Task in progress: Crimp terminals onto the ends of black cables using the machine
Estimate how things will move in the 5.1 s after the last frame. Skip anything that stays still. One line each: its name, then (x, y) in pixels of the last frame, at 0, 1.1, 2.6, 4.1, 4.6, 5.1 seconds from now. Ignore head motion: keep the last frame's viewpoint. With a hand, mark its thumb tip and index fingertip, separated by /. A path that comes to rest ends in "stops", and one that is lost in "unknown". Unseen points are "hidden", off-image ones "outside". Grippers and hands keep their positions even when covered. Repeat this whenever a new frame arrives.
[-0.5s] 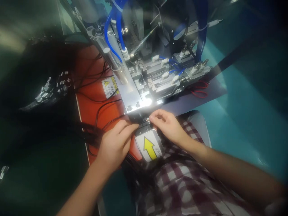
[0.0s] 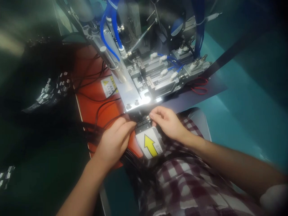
black cable: (138, 122) (134, 125) (131, 126) stops
left hand: (130, 129)/(136, 126) (118, 132)/(127, 129) (119, 139)/(126, 127) (124, 140)/(124, 131) (125, 143)/(125, 131) (124, 142)/(126, 130)
right hand: (150, 114)/(153, 120) (152, 112)/(153, 119) (150, 115)/(152, 120) (159, 122)/(150, 120) (159, 119)/(152, 117) (149, 114)/(154, 122)

